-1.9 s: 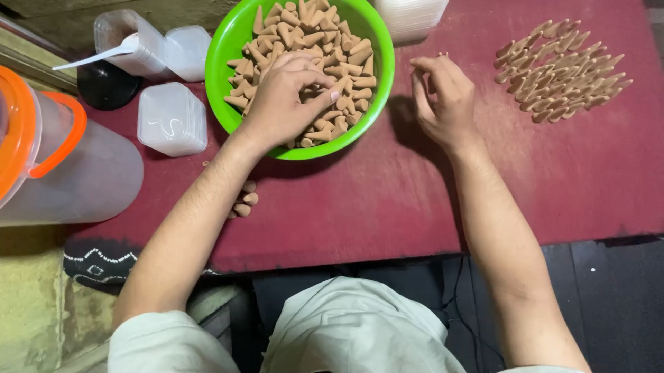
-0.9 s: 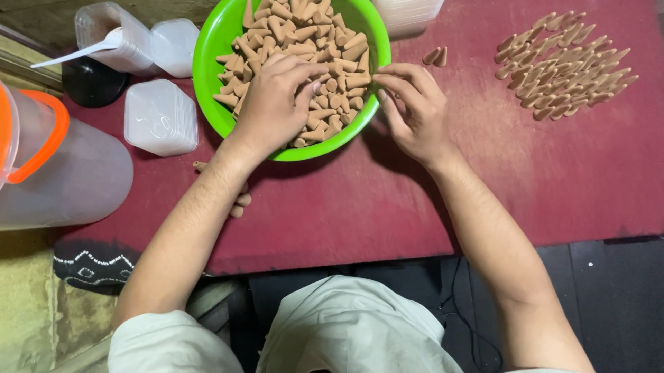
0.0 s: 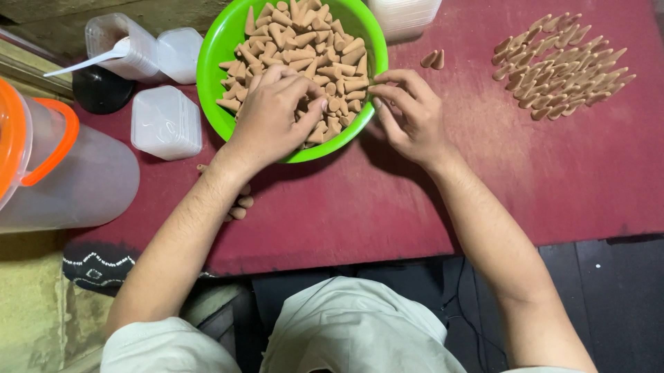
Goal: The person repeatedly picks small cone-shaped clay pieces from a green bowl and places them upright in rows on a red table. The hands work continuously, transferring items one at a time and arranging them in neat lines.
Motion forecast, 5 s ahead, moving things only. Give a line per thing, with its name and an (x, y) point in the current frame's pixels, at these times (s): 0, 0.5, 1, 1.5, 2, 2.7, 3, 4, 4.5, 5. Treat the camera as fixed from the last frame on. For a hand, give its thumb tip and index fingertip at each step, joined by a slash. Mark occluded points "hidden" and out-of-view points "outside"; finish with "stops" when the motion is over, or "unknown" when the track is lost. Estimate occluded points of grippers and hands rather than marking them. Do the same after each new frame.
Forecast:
brown clay cone: hidden hidden (343, 110) (343, 117) (383, 74) (464, 52) (457, 61) stops
brown clay cone: hidden hidden hidden hidden hidden hidden (432, 59) (418, 58) stops
left hand: (325, 103)/(319, 105) (326, 94)/(330, 89) (328, 94)/(331, 89) (326, 96)/(328, 85) (328, 92)/(329, 81) (406, 47)/(410, 55) (423, 56)/(434, 54) (370, 15)/(368, 15) (321, 122)/(320, 83) (310, 84)/(318, 66)
right hand: (377, 97)/(372, 90) (339, 138)/(342, 118) (341, 116)/(339, 111) (339, 120)/(343, 117) (390, 81)/(397, 78) (471, 48)/(473, 37) (465, 57)/(464, 37) (477, 64)/(468, 33) (443, 81)/(421, 61) (440, 79)/(418, 61)

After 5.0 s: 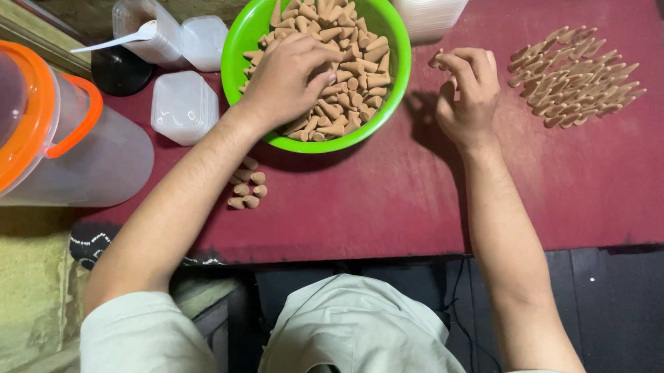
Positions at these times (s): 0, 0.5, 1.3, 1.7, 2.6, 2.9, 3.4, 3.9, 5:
brown clay cone: hidden hidden (412, 91) (506, 38) (447, 73) (446, 73) hidden hidden hidden
left hand: (334, 74)/(342, 57) (365, 70)/(359, 64) (391, 92)/(404, 82) (347, 60)/(346, 46) (337, 72)/(345, 74) (343, 67)/(348, 57) (345, 76)/(347, 71) (345, 80)/(344, 82) (377, 74)/(384, 62)
right hand: (459, 78)/(441, 59) (461, 77)/(440, 60) (414, 94)/(418, 83) (501, 42)/(511, 28) (447, 70)/(451, 66) (454, 65)/(454, 61) (451, 63)/(444, 60) (447, 69)/(443, 60) (432, 81)/(434, 68)

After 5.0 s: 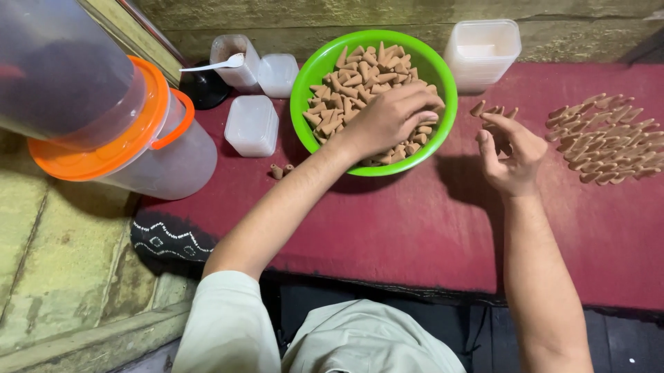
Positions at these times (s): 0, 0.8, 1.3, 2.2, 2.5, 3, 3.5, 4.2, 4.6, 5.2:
brown clay cone: (437, 107) (473, 122) (526, 114) (509, 128) stops
brown clay cone: hidden hidden hidden hidden hidden hidden hidden hidden (406, 57) (492, 118)
left hand: (434, 117)/(442, 108) (473, 134)/(482, 114) (433, 105)/(429, 98) (415, 105)/(422, 100) (419, 120)/(428, 109) (429, 121)/(432, 116) (422, 72)/(427, 71) (352, 52)/(342, 55) (417, 48)/(416, 53) (495, 112)/(491, 122)
right hand: (482, 128)/(485, 118) (479, 122)/(485, 116) (542, 112)/(540, 110) (519, 123)/(518, 114) (525, 119)/(524, 107) (522, 119)/(522, 106) (528, 113)/(524, 104) (529, 112)/(524, 104) (551, 106)/(544, 98) (549, 109)/(541, 105)

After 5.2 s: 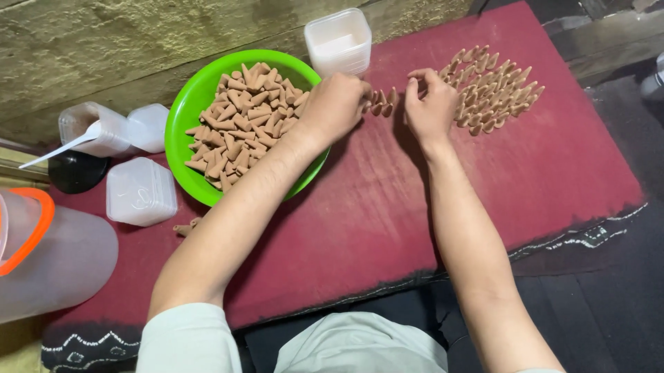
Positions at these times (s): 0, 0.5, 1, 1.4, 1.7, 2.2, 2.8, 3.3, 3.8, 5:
brown clay cone: hidden hidden hidden hidden hidden (257, 82) (324, 83) (359, 111) (380, 85) (400, 109)
left hand: (365, 99)/(366, 110) (358, 100)/(362, 106) (358, 99)/(362, 106) (317, 71)/(322, 63) (254, 75)/(258, 69) (256, 88)/(259, 70) (333, 92)/(325, 83) (367, 120)/(357, 111) (323, 109)/(318, 102) (228, 109)/(238, 86)
right hand: (415, 79)/(407, 78) (410, 83)/(404, 82) (409, 82)/(403, 83) (407, 82)/(401, 82) (406, 81)/(399, 82) (401, 82)/(395, 84) (390, 82)/(388, 75) (366, 102)/(368, 101) (389, 82)/(392, 85) (407, 87)/(408, 91)

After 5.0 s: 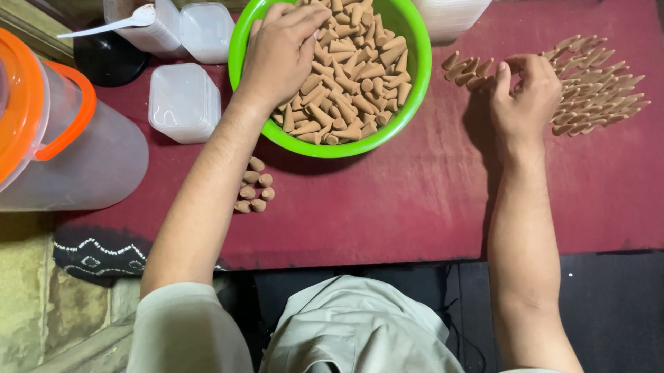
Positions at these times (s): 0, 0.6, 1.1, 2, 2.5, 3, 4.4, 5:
brown clay cone: hidden hidden (297, 40) (433, 67) (434, 71) stops
left hand: (313, 34)/(329, 9) (321, 37)/(326, 24) (310, 40)/(311, 39) (443, 58)/(452, 62) (441, 58)/(442, 75) outside (506, 83)/(502, 67) (374, 14)/(370, 15)
right hand: (507, 63)/(507, 68) (512, 58)/(512, 58) (524, 57)/(529, 48) (526, 56)/(528, 47) (527, 56)/(528, 47) (526, 56)/(527, 46) (512, 65)/(512, 62) (514, 58)/(510, 58)

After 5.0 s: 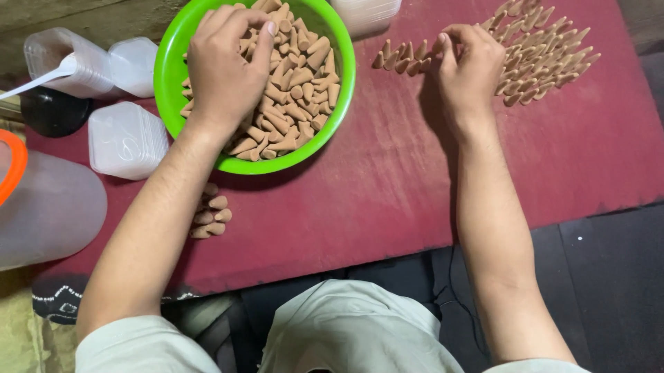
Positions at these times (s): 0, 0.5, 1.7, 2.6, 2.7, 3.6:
brown clay cone: hidden (242, 55) (370, 62) (387, 52) (388, 50) hidden
left hand: (270, 24)/(267, 25) (251, 54)/(254, 52) (377, 68)/(380, 65) (368, 65)/(372, 76) (368, 64)/(373, 77) (265, 58)/(274, 48)
right hand: (443, 36)/(439, 37) (433, 44)/(432, 41) (449, 29)/(442, 24) (456, 27)/(448, 29) (455, 26)/(447, 27) (434, 37)/(425, 34)

